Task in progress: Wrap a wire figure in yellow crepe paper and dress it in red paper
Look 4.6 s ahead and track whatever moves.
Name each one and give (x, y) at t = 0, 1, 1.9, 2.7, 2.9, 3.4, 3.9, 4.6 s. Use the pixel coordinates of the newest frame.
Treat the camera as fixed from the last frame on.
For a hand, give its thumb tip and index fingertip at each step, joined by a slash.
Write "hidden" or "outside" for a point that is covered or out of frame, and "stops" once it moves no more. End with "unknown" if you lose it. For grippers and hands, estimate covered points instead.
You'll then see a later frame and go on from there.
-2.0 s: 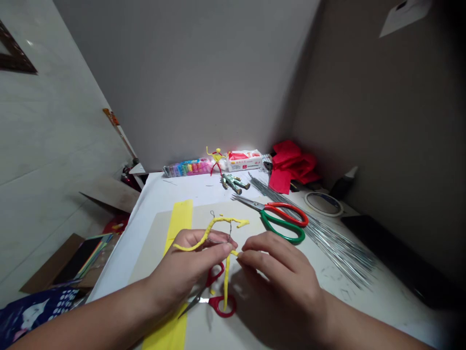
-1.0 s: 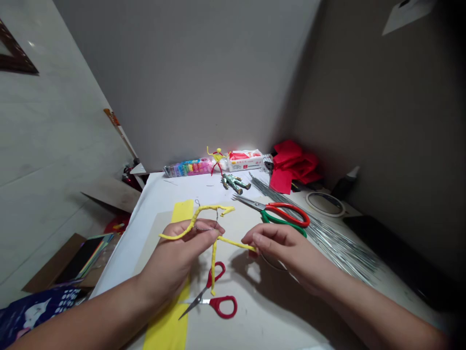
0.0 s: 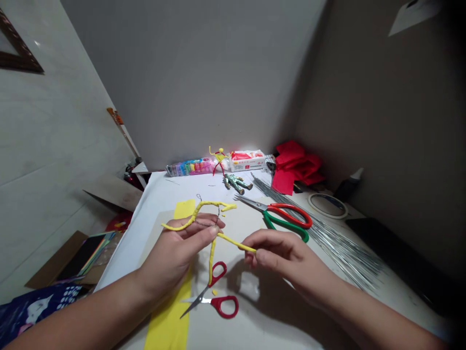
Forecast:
yellow-wrapped wire figure: (218, 228) (242, 255) (224, 247) (185, 202) (182, 199) (182, 194) (185, 197) (186, 197)
small red-handled scissors: (210, 296) (210, 296) (210, 296) (234, 255) (255, 210) (260, 206) stops
thin wire coil: (276, 262) (276, 262) (276, 262) (276, 262) (276, 262) (265, 251) (283, 236) (289, 230)
left hand: (218, 228)/(221, 228) (246, 259)/(257, 271) (225, 242)/(228, 257) (183, 199)/(189, 199) (182, 197)/(186, 198) (181, 193)/(186, 195) (185, 196)/(188, 198) (185, 196)/(188, 201)
right hand: (254, 254)/(242, 251) (247, 249)/(250, 254) (240, 253)/(234, 241) (244, 259)/(242, 260) (257, 214)/(260, 209) (258, 272)/(246, 254) (306, 248)/(297, 252) (232, 263)/(237, 223)

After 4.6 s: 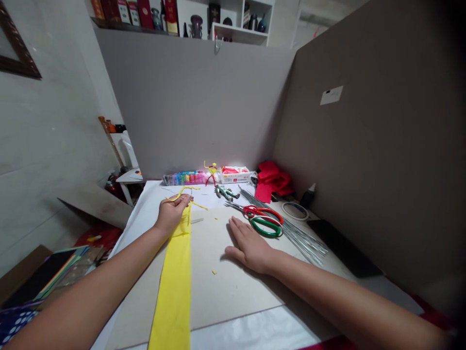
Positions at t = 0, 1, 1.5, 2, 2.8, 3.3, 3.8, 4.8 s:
yellow-wrapped wire figure: (191, 198) (190, 204) (198, 209) (207, 218) (212, 230) (216, 230) (214, 229) (216, 232)
left hand: (191, 197)/(192, 202) (194, 201)/(191, 210) (200, 207)/(200, 213) (212, 217)/(212, 221) (219, 224)/(224, 228) (225, 223)/(229, 226) (223, 223)/(229, 226) (227, 228)/(234, 227)

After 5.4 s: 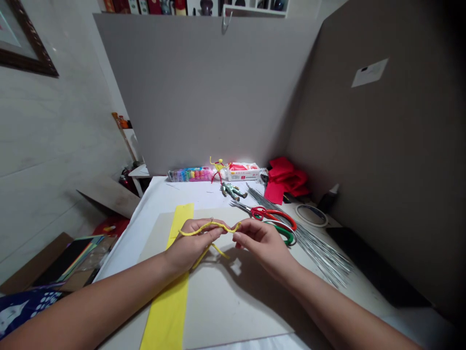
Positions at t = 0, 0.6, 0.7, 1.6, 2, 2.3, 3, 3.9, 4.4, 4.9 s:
yellow-wrapped wire figure: (211, 235) (213, 240) (213, 240) (207, 238) (208, 236) (210, 241) (214, 237) (208, 235) (212, 235) (226, 236)
left hand: (223, 229)/(230, 230) (226, 233)/(233, 235) (226, 233)/(232, 235) (221, 233)/(224, 234) (223, 230)/(227, 234) (226, 234)/(230, 238) (227, 239)/(232, 241) (218, 230)/(226, 237) (221, 229)/(226, 234) (199, 218)/(202, 210)
right hand: (232, 234)/(234, 235) (232, 233)/(236, 242) (232, 235)/(235, 242) (239, 235)/(236, 236) (235, 231)/(236, 235) (236, 233)/(234, 238) (233, 235)/(233, 236) (219, 260)/(222, 258) (221, 260)/(221, 261) (245, 248)/(239, 252)

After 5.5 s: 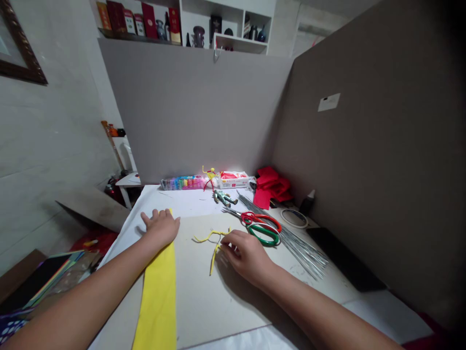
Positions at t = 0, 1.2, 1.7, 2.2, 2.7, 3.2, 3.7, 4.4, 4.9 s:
yellow crepe paper strip: (159, 287) (157, 249) (155, 265) (140, 321) (148, 315) (214, 216) (281, 182) hidden hidden
large red crepe paper sheet: (274, 184) (271, 177) (237, 138) (174, 218) (66, 170) (78, 176) (170, 219) (169, 277) (168, 311)
left hand: (177, 217)/(172, 215) (165, 213)/(163, 217) (173, 212)/(170, 215) (171, 177)/(172, 177) (71, 144)/(83, 135) (82, 160)/(86, 149) (164, 199)/(173, 190) (167, 220)/(161, 185) outside/(125, 331)
right hand: (226, 247)/(221, 247) (272, 160)/(271, 159) (262, 126)/(259, 114) (186, 186)/(174, 176) (131, 292)/(143, 233) (219, 173)/(219, 167) (266, 175)/(266, 171) (186, 233)/(179, 218) (209, 197)/(203, 194)

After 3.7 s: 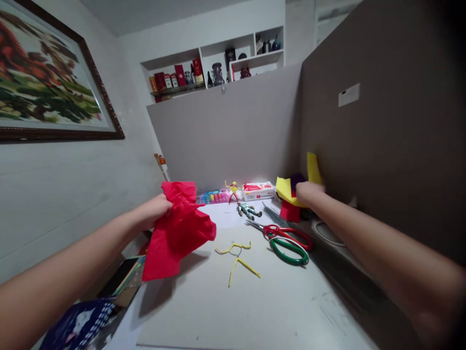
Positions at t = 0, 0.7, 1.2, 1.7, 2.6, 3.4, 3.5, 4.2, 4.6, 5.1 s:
yellow crepe paper strip: (295, 192) (185, 272) stops
large red crepe paper sheet: (177, 228) (173, 272) (177, 306) (99, 346) (120, 251) outside outside outside outside outside
left hand: (180, 214)/(188, 206) (179, 230)/(179, 203) outside/(153, 308) (152, 297)/(167, 281) (126, 253)/(119, 265) (168, 272)/(175, 270) (175, 269)/(183, 263) (188, 271)/(190, 253) (188, 264)/(187, 243) (183, 263)/(184, 254)
right hand: (284, 184)/(284, 180) (197, 241)/(192, 229) (214, 211)/(212, 209) (153, 206)/(150, 200) (184, 144)/(186, 145) unknown

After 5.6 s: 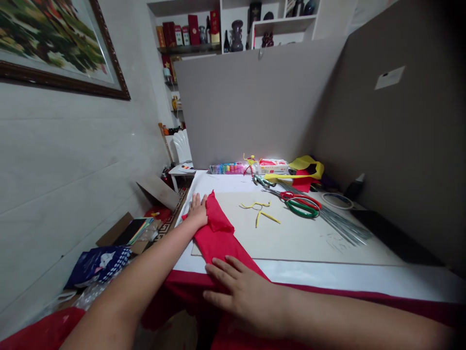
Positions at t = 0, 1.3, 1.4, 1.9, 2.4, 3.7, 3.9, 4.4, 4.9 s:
small red-handled scissors: (282, 195) (282, 195) (282, 195) (282, 195) (282, 195) (287, 191) (286, 192) (259, 208) (268, 206)
thin wire coil: (302, 206) (302, 206) (302, 205) (299, 202) (293, 201) (263, 195) stops
large red crepe paper sheet: (224, 253) (220, 239) (220, 229) (220, 229) (220, 229) (218, 224) (217, 225) (219, 227) (225, 227)
left hand: (210, 209)/(208, 203) (219, 208)/(221, 200) (219, 208)/(222, 202) (218, 206)/(219, 200) (218, 206)/(219, 200) (218, 219)/(219, 196) (218, 220)/(219, 196) (224, 219)/(222, 197) (230, 213)/(232, 195)
right hand: (225, 329)/(204, 292) (263, 209)/(258, 205) (290, 196)/(285, 194) (294, 194)/(292, 196) (284, 185)/(283, 194) (291, 192)/(291, 193) (290, 190)/(288, 191) (262, 205)/(258, 206) (276, 201)/(276, 206)

